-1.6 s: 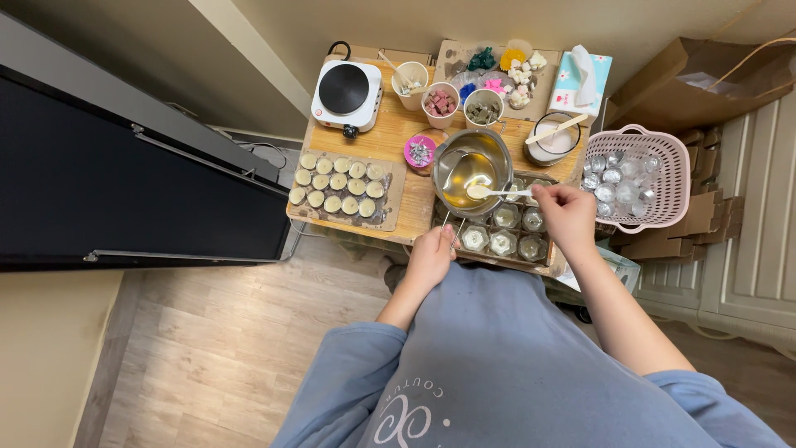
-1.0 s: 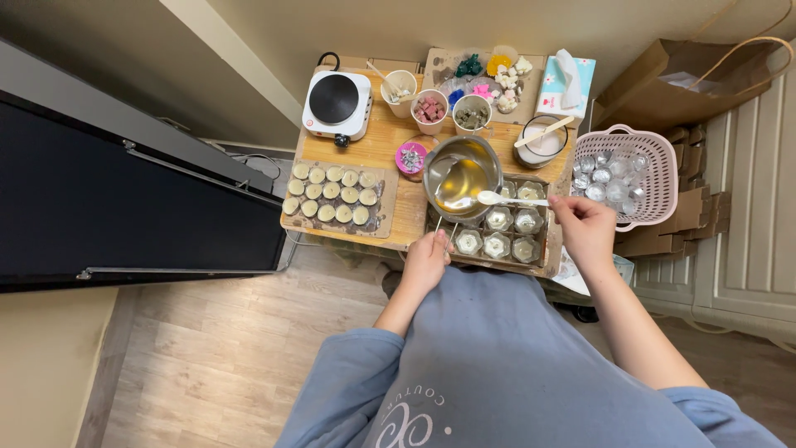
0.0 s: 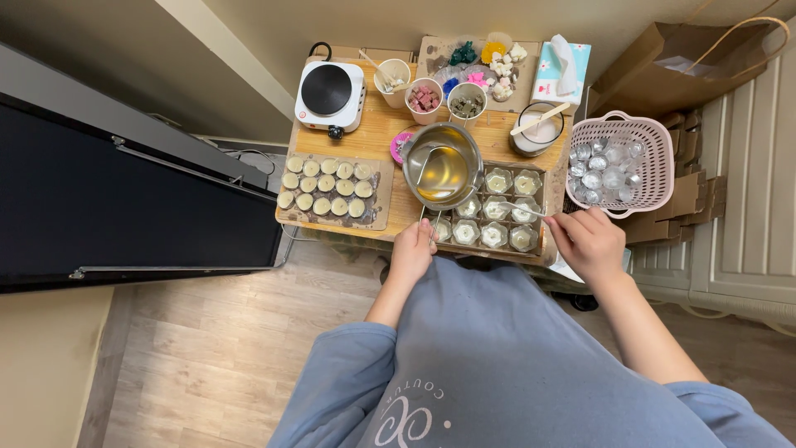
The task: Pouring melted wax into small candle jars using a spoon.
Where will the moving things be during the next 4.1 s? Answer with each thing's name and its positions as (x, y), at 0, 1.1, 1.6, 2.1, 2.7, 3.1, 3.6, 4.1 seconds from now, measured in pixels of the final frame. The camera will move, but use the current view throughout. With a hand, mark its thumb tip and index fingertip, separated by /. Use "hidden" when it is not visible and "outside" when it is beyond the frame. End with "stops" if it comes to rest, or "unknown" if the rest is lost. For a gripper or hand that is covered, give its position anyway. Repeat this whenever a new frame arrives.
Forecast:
steel melting pot: (442, 165) (496, 173) (498, 174) (481, 162) (477, 160) (483, 164) (501, 174) (498, 173)
white plastic spoon: (522, 209) (522, 192) (532, 193) (556, 213) (551, 216) (562, 199) (531, 191) (535, 192)
left hand: (426, 219)/(433, 238) (467, 223)/(470, 244) (470, 223)/(471, 244) (456, 214)/(458, 235) (452, 213)/(455, 233) (457, 216)/(460, 236) (472, 221)/(472, 243) (469, 221)/(470, 242)
right hand: (548, 218)/(556, 219) (553, 189)/(556, 191) (573, 193)/(570, 201) (600, 215)/(597, 220) (575, 226)/(581, 230) (602, 208)/(606, 213) (562, 189)/(567, 194) (576, 191)/(572, 199)

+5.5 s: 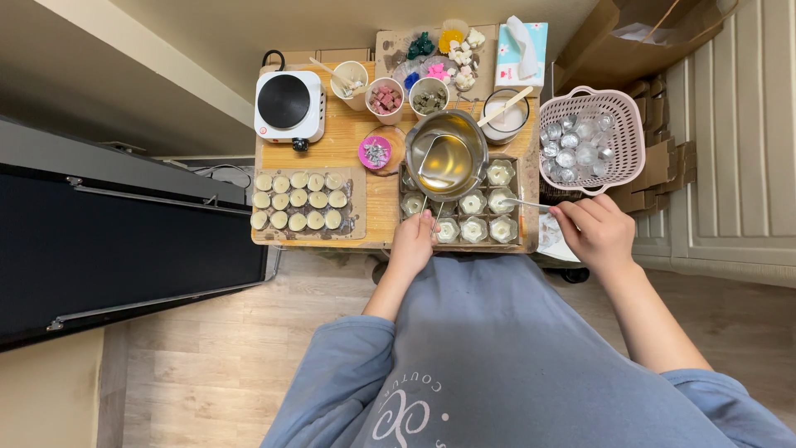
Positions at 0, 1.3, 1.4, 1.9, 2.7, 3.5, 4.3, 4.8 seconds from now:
steel melting pot: (446, 156) (415, 168) (412, 171) (401, 178) (394, 182) (402, 182) (404, 181) (396, 181)
white plastic spoon: (525, 203) (449, 178) (449, 179) (463, 181) (462, 206) (437, 185) (445, 182) (467, 200)
left hand: (429, 211)/(433, 231) (412, 227)/(423, 244) (410, 229)/(423, 247) (403, 234)/(417, 250) (397, 237)/(411, 254) (403, 239)/(416, 255) (406, 238)/(419, 255) (398, 237)/(412, 254)
right hand: (552, 207)/(559, 208) (478, 161)/(484, 170) (478, 160)/(482, 170) (496, 162)/(497, 169) (483, 202)/(491, 200) (465, 173)/(469, 174) (477, 164)/(479, 174) (498, 184)/(501, 189)

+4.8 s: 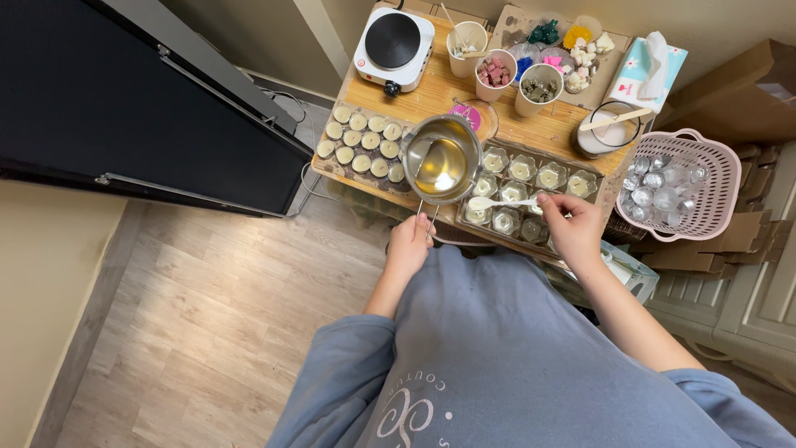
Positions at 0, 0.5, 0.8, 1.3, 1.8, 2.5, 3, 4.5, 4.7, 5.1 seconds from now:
steel melting pot: (442, 159) (444, 157) (457, 160) (492, 163) (495, 164) (487, 163) (484, 164) (496, 165) stops
white plastic spoon: (504, 203) (500, 209) (521, 205) (535, 182) (516, 189) (539, 217) (533, 232) (513, 188) (517, 187) (524, 186)
left hand: (423, 213)/(430, 234) (425, 212)/(430, 233) (434, 214)/(438, 234) (461, 214)/(462, 235) stops
right hand: (541, 198)/(540, 204) (524, 215)/(532, 217) (553, 208)/(558, 211) (569, 187)/(573, 189) (552, 193)/(552, 205) (581, 223)/(577, 229) (557, 243)/(565, 243) (548, 189)/(548, 201) (554, 188)/(551, 200) (564, 190)/(560, 202)

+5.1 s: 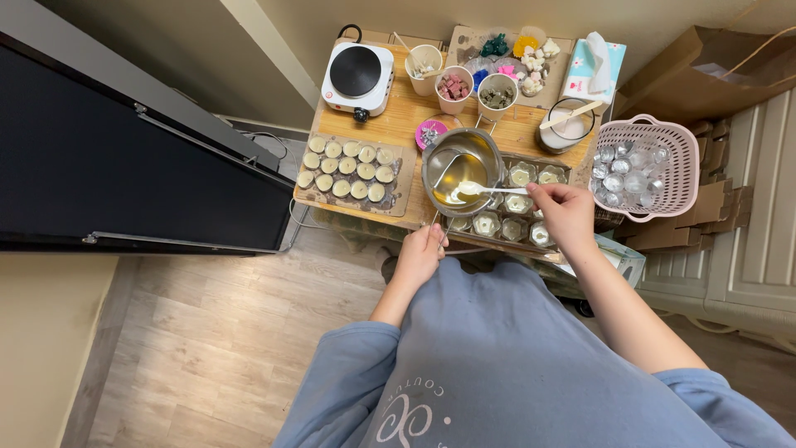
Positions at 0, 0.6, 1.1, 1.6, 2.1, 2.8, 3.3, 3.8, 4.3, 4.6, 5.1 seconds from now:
steel melting pot: (461, 172) (449, 166) (449, 166) (470, 173) (491, 181) (492, 178) (484, 172) (485, 173) (495, 177) stops
white plastic spoon: (493, 189) (513, 222) (509, 223) (522, 191) (515, 203) (533, 209) (533, 242) (540, 232) (527, 193) (519, 200) (527, 201)
left hand: (437, 224)/(441, 245) (428, 220)/(434, 239) (428, 220)/(434, 239) (443, 224)/(446, 246) (461, 230)/(460, 250) (459, 225)/(459, 248) (452, 221)/(452, 241) (452, 220)/(452, 241) (460, 225)/(459, 245) stops
right hand: (531, 187)/(530, 199) (548, 224)/(548, 226) (535, 233)/(541, 233) (556, 199)/(560, 203) (547, 201)/(550, 205) (575, 214)/(571, 221) (571, 248)/(573, 248) (572, 245)/(578, 247) (555, 198)/(560, 203) (552, 198)/(555, 203) (567, 202)/(564, 211)

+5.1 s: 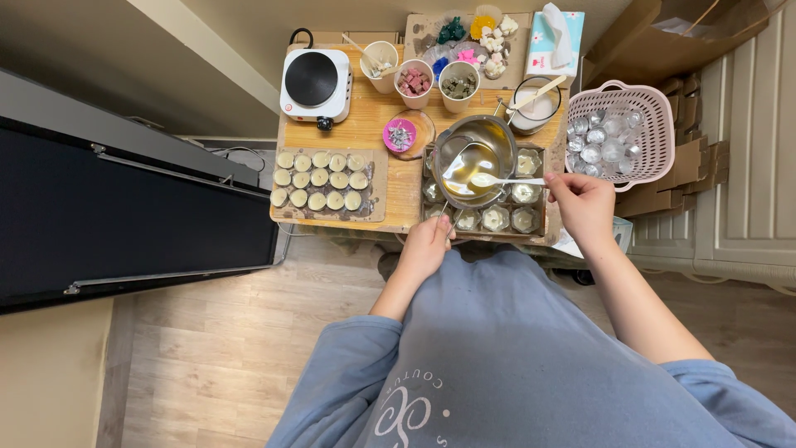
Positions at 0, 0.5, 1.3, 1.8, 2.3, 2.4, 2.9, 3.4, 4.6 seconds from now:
steel melting pot: (474, 161) (454, 150) (461, 153) (491, 166) (497, 168) (496, 168) (494, 164) (490, 163) (505, 168)
white plastic spoon: (509, 180) (527, 200) (530, 194) (522, 185) (522, 191) (523, 190) (544, 208) (551, 231) (526, 193)
left hand: (447, 215)/(449, 236) (430, 205)/(435, 225) (434, 206)/(439, 226) (458, 218)/(459, 237) (462, 218)/(462, 235) (461, 217)/(461, 237) (458, 214)/(458, 234) (454, 211)/(453, 232) (466, 217)/(466, 234)
right hand: (549, 175)/(547, 184) (570, 197)/(567, 202) (567, 203)/(573, 204) (556, 187)/(560, 189) (561, 188)/(558, 199) (564, 190)/(560, 199) (588, 211)/(585, 218) (582, 239)/(588, 241) (565, 193)/(563, 201)

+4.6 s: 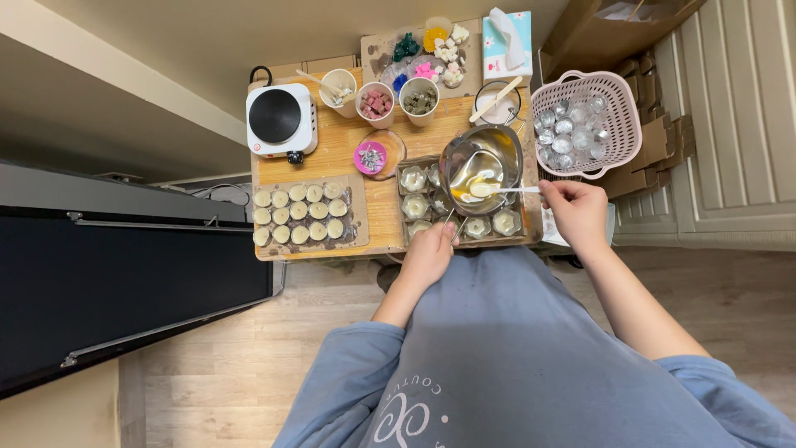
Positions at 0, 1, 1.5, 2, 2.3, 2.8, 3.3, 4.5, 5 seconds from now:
steel melting pot: (481, 169) (463, 161) (454, 159) (433, 151) (419, 153) (404, 154) (407, 153) (390, 154) (392, 154)
white plastic spoon: (506, 189) (540, 217) (538, 226) (548, 219) (541, 185) (440, 150) (438, 163) (460, 168) (452, 171)
left hand: (451, 223)/(454, 239) (436, 215)/(441, 236) (429, 214)/(434, 232) (415, 211)/(422, 228) (402, 210)/(413, 229) (392, 210)/(402, 226) (394, 208)/(403, 225) (381, 211)/(390, 227) (382, 211)/(391, 228)
right hand: (543, 185)/(544, 192) (583, 215)/(580, 220) (567, 233)/(573, 234) (585, 216)/(589, 215) (588, 179)/(585, 189) (469, 139)/(477, 141) (469, 147)/(472, 156) (494, 156)/(497, 163) (476, 170)/(483, 170)

